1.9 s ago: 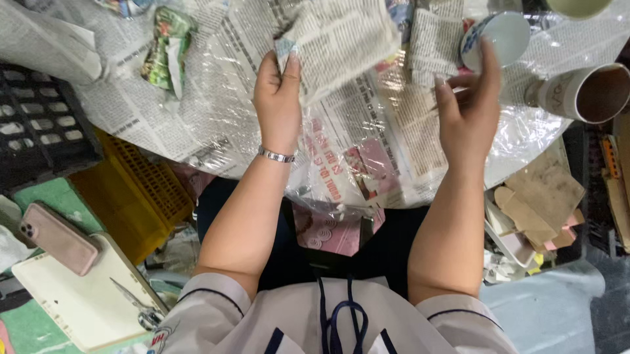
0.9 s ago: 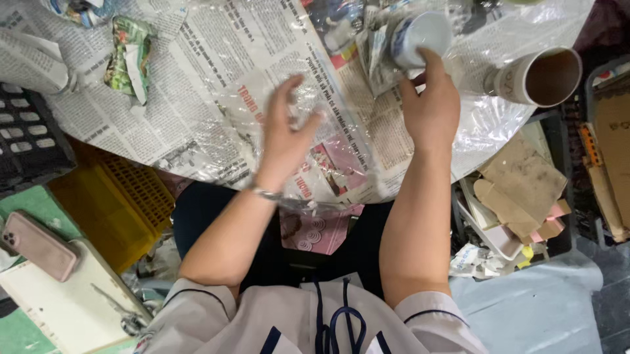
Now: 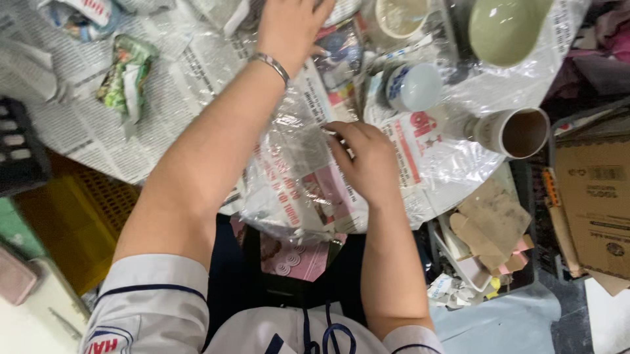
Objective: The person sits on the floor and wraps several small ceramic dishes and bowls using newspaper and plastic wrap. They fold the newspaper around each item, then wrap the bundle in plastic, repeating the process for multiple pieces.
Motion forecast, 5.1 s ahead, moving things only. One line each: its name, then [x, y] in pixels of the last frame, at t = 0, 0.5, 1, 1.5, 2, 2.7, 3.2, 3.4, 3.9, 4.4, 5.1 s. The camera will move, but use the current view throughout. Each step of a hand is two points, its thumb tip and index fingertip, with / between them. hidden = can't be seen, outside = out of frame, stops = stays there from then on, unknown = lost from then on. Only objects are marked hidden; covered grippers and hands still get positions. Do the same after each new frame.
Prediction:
newspaper sheet with blue headlines and photos: hidden [334, 16] [295, 104] [329, 94] [352, 108] [386, 121] [419, 106] [429, 112] [400, 145] [339, 290] [361, 311]
pink ceramic dish: hidden hidden hidden hidden [307, 86] [315, 95] [278, 76] [273, 72] [265, 67] hidden hidden
right hand: [331, 138]/[329, 125] [347, 127]/[350, 106] [334, 114]/[335, 99] [365, 114]/[391, 91] [408, 114]/[417, 94] [434, 115]/[444, 96] [500, 138]/[499, 103] [503, 153]/[521, 117] [527, 152]/[516, 115] [423, 245]/[418, 226] [378, 347]/[365, 337]

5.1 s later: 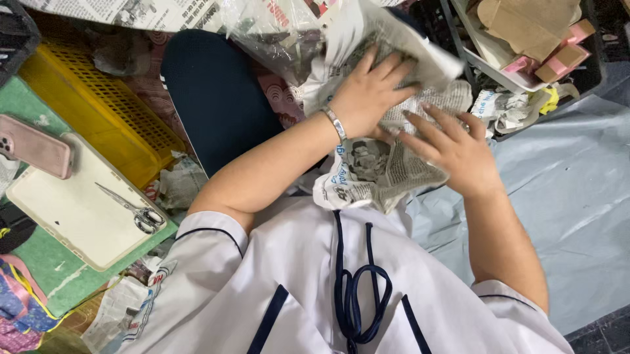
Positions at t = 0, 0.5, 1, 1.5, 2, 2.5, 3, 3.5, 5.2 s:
newspaper sheet with blue headlines and photos: [394, 113] [378, 110] [368, 121] [381, 117] [385, 99] [383, 109] [376, 99] [379, 93] [378, 80]
left hand: [384, 142]/[416, 87] [298, 125]/[333, 121] [312, 156]/[317, 145] [301, 121]/[297, 130] [294, 100]/[301, 116] [304, 99]/[266, 59] [376, 164]/[393, 119] [382, 144]/[402, 92] [368, 49]/[356, 22]
right hand: [423, 149]/[402, 133] [421, 172]/[428, 131] [418, 188]/[417, 168] [444, 150]/[438, 145] [442, 144]/[443, 150] [429, 142]/[434, 125] [416, 145]/[418, 127] [421, 146]/[434, 111] [370, 131]/[374, 103]

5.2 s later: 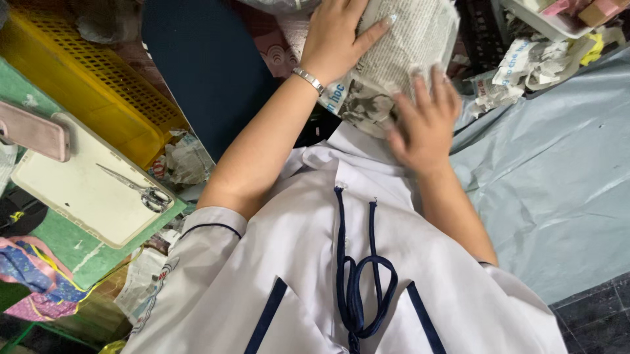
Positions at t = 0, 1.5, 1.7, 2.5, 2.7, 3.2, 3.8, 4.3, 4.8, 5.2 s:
newspaper sheet with blue headlines and photos: [399, 59] [404, 74] [409, 61] [406, 111] [392, 100] [399, 78] [401, 60] [406, 54] [406, 56] [410, 73]
left hand: [387, 22]/outside [352, 5]/outside outside [343, 123]/[370, 126] [324, 126]/[356, 129] [345, 96]/[344, 89] [333, 41]/[328, 56] [413, 105]/[417, 62] [400, 103]/[409, 62] [381, 78]/[354, 43]
right hand: [388, 118]/[394, 88] [439, 56]/outside [448, 57]/[455, 24] [461, 109]/[456, 97] [423, 134]/[415, 126] [442, 103]/[439, 99] [447, 61]/[443, 62] [456, 55]/[459, 67] [406, 96]/[415, 58] [454, 79]/[472, 41]

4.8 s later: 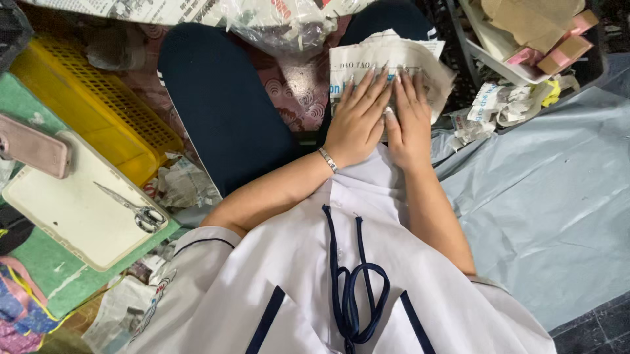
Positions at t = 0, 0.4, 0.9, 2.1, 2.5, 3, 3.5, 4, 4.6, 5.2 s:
newspaper sheet with blue headlines and photos: [389, 77] [394, 96] outside outside outside outside outside outside outside outside
left hand: [384, 118]/[392, 82] [367, 97]/[342, 67] outside outside outside outside outside outside outside outside
right hand: [390, 111]/[397, 79] [431, 98]/[444, 67] outside outside outside outside outside outside outside outside

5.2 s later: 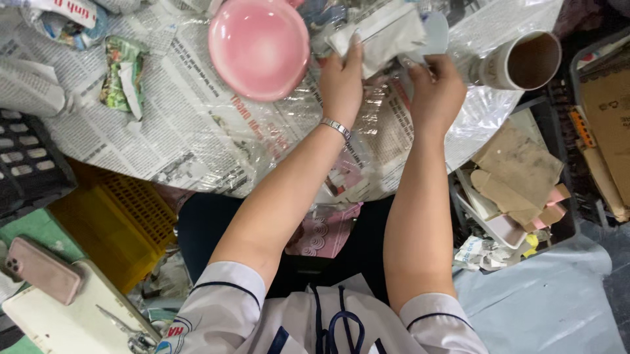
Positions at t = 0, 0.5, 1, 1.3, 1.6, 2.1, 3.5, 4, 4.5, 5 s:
blue floral ceramic cup: [433, 34] [415, 38] [408, 37] [429, 37] stops
newspaper sheet with blue headlines and photos: [382, 37] [369, 48] [376, 47] stops
crumpled newspaper sheet: hidden hidden hidden outside outside outside [409, 81] [357, 95] [334, 89] [298, 105]
white scalloped bowl with blue rim: hidden hidden hidden hidden hidden hidden hidden hidden [358, 124] [339, 82]
left hand: [360, 39]/[364, 52] [378, 62]/[343, 32] [253, 92]/[234, 60] [216, 68]/[202, 41] [201, 58]/[187, 34] [178, 61]/[163, 29] [303, 106]/[310, 87] [297, 101]/[300, 74] [266, 95]/[274, 70] [264, 89]/[276, 69]
right hand: [414, 64]/[423, 60] [401, 66]/[413, 58] [380, 83]/[422, 37] [343, 79]/[357, 46] outside outside [386, 88]/[379, 67] [370, 97]/[366, 93] [389, 87]/[368, 85] [338, 102]/[343, 67]

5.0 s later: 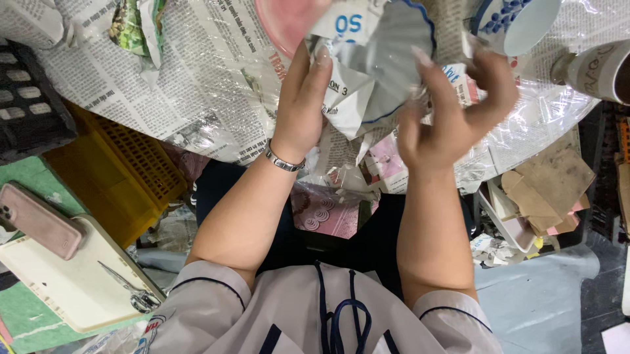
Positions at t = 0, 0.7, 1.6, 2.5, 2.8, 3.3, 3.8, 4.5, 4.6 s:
crumpled newspaper sheet: [346, 79] [353, 83] [357, 150] [356, 152] [354, 155] [358, 154] [381, 120] [373, 147] [375, 145]
white scalloped bowl with blue rim: [396, 59] [459, 29] [348, 22] [334, 13] [335, 9] [336, 12] [336, 12] [336, 12] hidden
left hand: [324, 56]/[337, 33] [293, 42]/[318, 37] [360, 102]/[331, 112] [354, 105]/[333, 114] [353, 103]/[338, 115] [352, 112]/[336, 119] [363, 106]/[348, 100] [333, 172]/[340, 137] [327, 168]/[338, 134]
right hand: [411, 87]/[443, 49] [449, 54]/[496, 23] [370, 45]/[395, 13] [356, 51]/[383, 15] [355, 50]/[381, 13] [381, 73]/[411, 29] [478, 190]/[515, 175] [388, 175]/[446, 135] [390, 180]/[428, 140]

